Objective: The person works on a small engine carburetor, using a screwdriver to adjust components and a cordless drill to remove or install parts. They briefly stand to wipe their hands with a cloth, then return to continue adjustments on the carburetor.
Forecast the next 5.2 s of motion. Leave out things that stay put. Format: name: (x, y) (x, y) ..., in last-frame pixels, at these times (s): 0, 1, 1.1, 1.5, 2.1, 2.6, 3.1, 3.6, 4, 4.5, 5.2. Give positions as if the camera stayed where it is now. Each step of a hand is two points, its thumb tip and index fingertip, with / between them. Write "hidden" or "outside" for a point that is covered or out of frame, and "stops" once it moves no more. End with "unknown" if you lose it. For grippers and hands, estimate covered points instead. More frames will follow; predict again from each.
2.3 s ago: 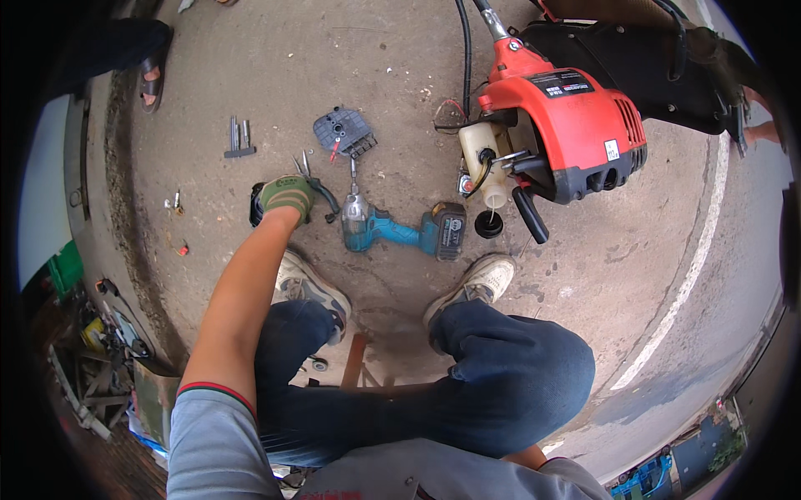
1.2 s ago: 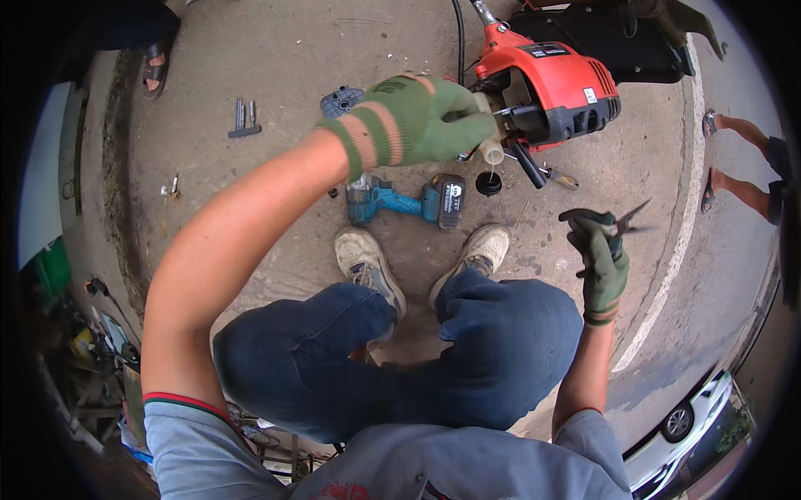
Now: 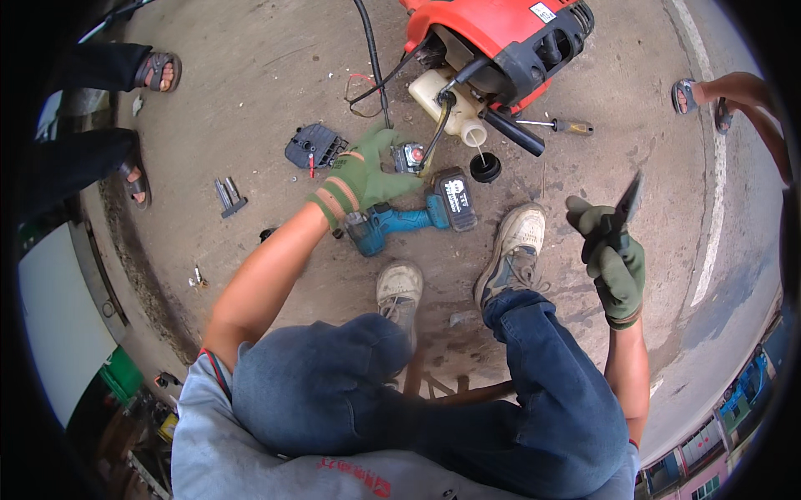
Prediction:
needle-nose pliers: (618, 225) (484, 205) (484, 206) (480, 206) (475, 211) (470, 210) (469, 207) (479, 209) (476, 206) (469, 208) (491, 191)
small metal carburetor: (408, 157) (427, 156) (428, 154) (431, 151) (433, 154) (428, 156) (430, 153) (428, 156) (434, 161) (424, 162) (412, 163)
black fuel hose: (439, 129) (439, 129) (439, 129) (439, 129) (447, 134) (443, 135) (446, 133) (445, 133) (442, 137) (434, 137) (454, 112)
left hand: (410, 182)/(402, 144) (426, 189)/(420, 141) (432, 189)/(426, 138) (448, 188)/(426, 131) (449, 186)/(429, 132) (439, 186)/(421, 134) (443, 183)/(425, 130) (440, 180)/(422, 134) (427, 187)/(422, 139) (417, 181)/(429, 142) (413, 188)/(420, 146)
right hand: (592, 253)/(580, 266) (497, 232)/(507, 229) (495, 233)/(507, 233) (490, 236)/(499, 237) (480, 236)/(483, 247) (474, 234)/(486, 240) (471, 239)/(472, 251) (482, 238)/(489, 251) (481, 230)/(493, 242) (474, 233)/(485, 240) (491, 218)/(500, 230)

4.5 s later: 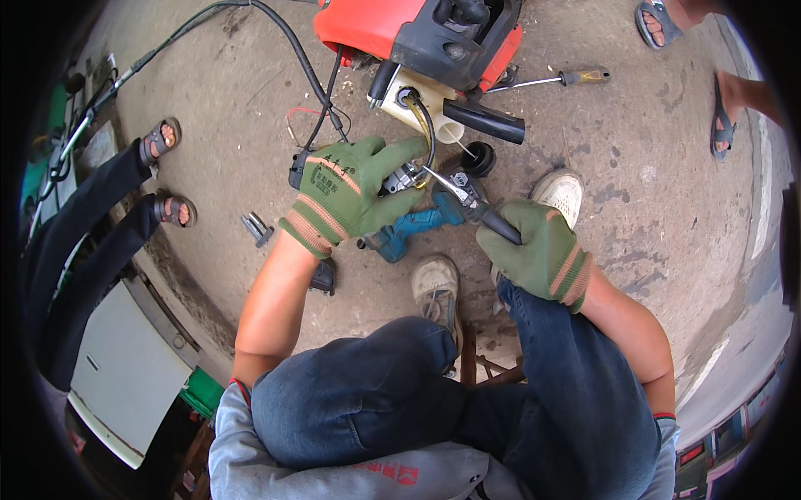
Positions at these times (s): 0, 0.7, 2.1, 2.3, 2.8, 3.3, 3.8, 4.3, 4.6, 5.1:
needle-nose pliers: (477, 207) (498, 183) (507, 186) (505, 187) (506, 188) (507, 187) (507, 188) (504, 188) stops
small metal carburetor: (402, 179) (395, 180) (388, 180) (384, 180) (386, 180) (385, 181) (377, 178) (379, 173) (376, 171) (365, 166)
black fuel hose: (431, 131) (444, 97) (444, 100) (443, 101) (445, 101) (445, 100) (445, 100) (442, 102) stops
left hand: (411, 192)/(415, 146) (411, 198)/(409, 151) (404, 192)/(399, 148) (398, 190)/(394, 152) (400, 193)/(397, 148) (396, 193)/(392, 153) (394, 187)/(387, 147) (398, 178)/(378, 144) (396, 179)/(377, 144) (389, 175)/(372, 142)
right hand: (483, 237)/(501, 239) (501, 217)/(517, 226) (511, 220)/(525, 234) (511, 221)/(524, 233) stops

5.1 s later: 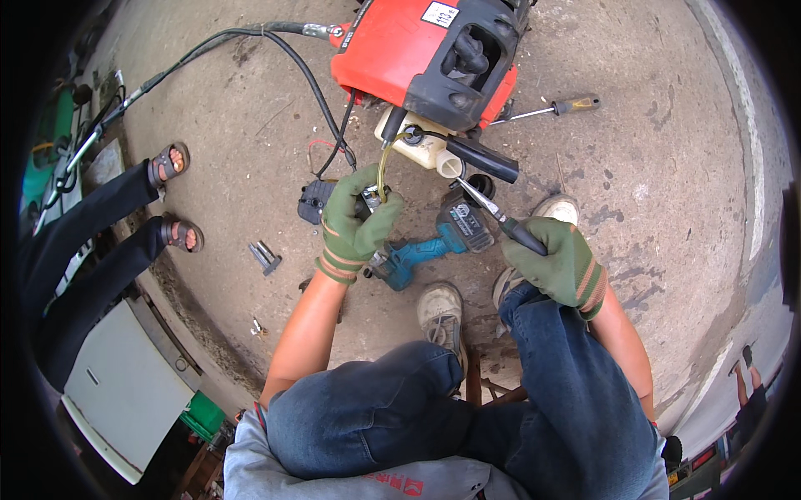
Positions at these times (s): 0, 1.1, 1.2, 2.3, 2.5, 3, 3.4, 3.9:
needle-nose pliers: (502, 219) (461, 205) (462, 204) (495, 218) (503, 219) stops
small metal carburetor: (376, 197) (347, 182) (349, 181) (384, 198) (390, 202) (389, 198) stops
left hand: (397, 206)/(382, 175) (355, 185)/(347, 156) (357, 186)/(349, 157) (399, 205)/(389, 167) (404, 208)/(395, 170) stops
right hand: (509, 250)/(519, 256) (477, 245)/(484, 237) (477, 244)/(484, 236) (502, 250)/(512, 255) (509, 249)/(517, 257) (512, 248)/(520, 256) stops

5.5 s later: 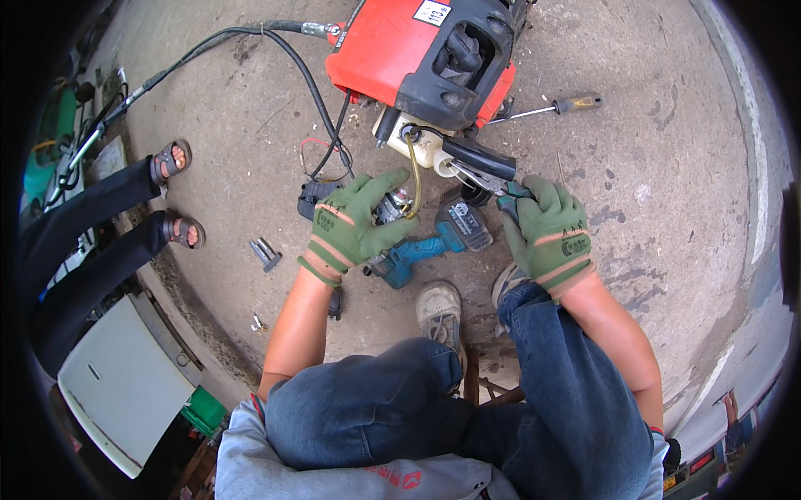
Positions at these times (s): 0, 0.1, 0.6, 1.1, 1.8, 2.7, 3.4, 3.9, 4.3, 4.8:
needle-nose pliers: (498, 186) (498, 187) (510, 214) (465, 227) (459, 234) (463, 224) (477, 215) (483, 225) (560, 225) (560, 179)
small metal carburetor: hidden (394, 205) (394, 207) (391, 200) (392, 207) (400, 196) (397, 200) (374, 217) (373, 224) (374, 215)
yellow fuel hose: (416, 172) (416, 172) (416, 172) (416, 172) (405, 172) (417, 160) (433, 150) (428, 167) (407, 158) (407, 158)
right hand: (509, 217)/(519, 202) (510, 218)/(518, 202) (524, 246)/(523, 225) (485, 259)/(489, 252) (471, 262)/(481, 263) (472, 255)/(482, 260) (480, 246)/(487, 252) (495, 253)/(495, 248) (570, 248)/(563, 242) (582, 155)/(591, 148)

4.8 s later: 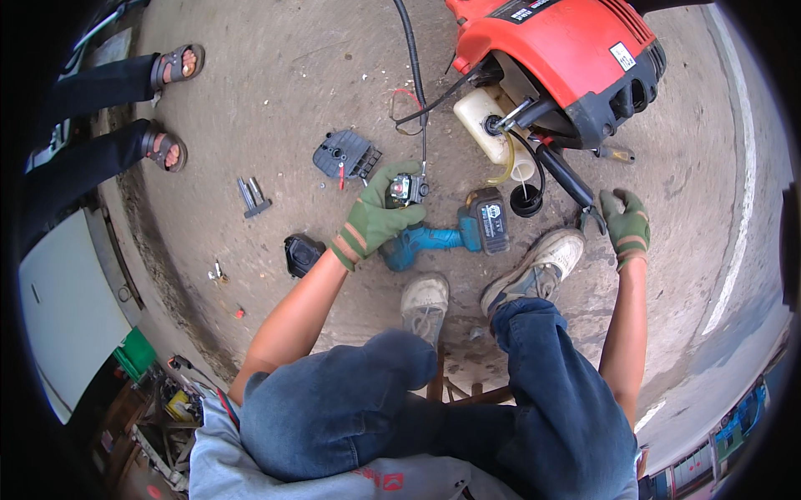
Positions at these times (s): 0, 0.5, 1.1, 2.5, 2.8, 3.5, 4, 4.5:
small metal carburetor: (404, 189) (418, 200) (446, 196) (453, 211) (439, 203) (452, 204) stops
long screwdriver with grey and yellow handle: (601, 151) (616, 166) (629, 374) (522, 285) (453, 267) (489, 277) (528, 254) (485, 282)
left hand: (422, 215)/(417, 169) (436, 224)/(444, 181) (467, 224)/(469, 186) (460, 226)/(451, 195) (463, 220)/(447, 196) (477, 221)/(458, 192) (480, 230)/(454, 189) (446, 177)/(472, 185)
right hand: (602, 199)/(609, 196) (631, 179)/(632, 167) (696, 419)/(739, 330) (601, 307)/(587, 255) (653, 304)/(654, 194) (672, 339)/(722, 163) (684, 298)/(721, 160) (687, 319)/(738, 159)

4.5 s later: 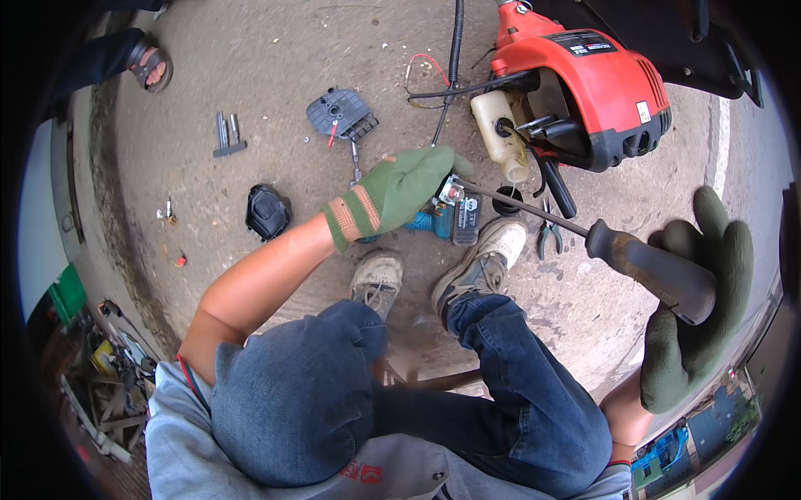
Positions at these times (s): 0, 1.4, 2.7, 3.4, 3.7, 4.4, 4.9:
long screwdriver with grey and yellow handle: (589, 235) (591, 233) (600, 262) (586, 253) (585, 267) (584, 268) (597, 257)
left hand: (450, 159)/(466, 173) (451, 153)/(468, 174) (453, 151)/(468, 176) (456, 156)/(467, 167) (453, 153)/(463, 170) (445, 143)/(456, 168) (447, 142)/(461, 170)
right hand: (670, 303)/(714, 208) (684, 280)/(708, 199) (669, 326)/(724, 243) (652, 317)/(692, 247) (623, 370)/(659, 272) (617, 390)/(679, 282) (677, 322)/(724, 226)

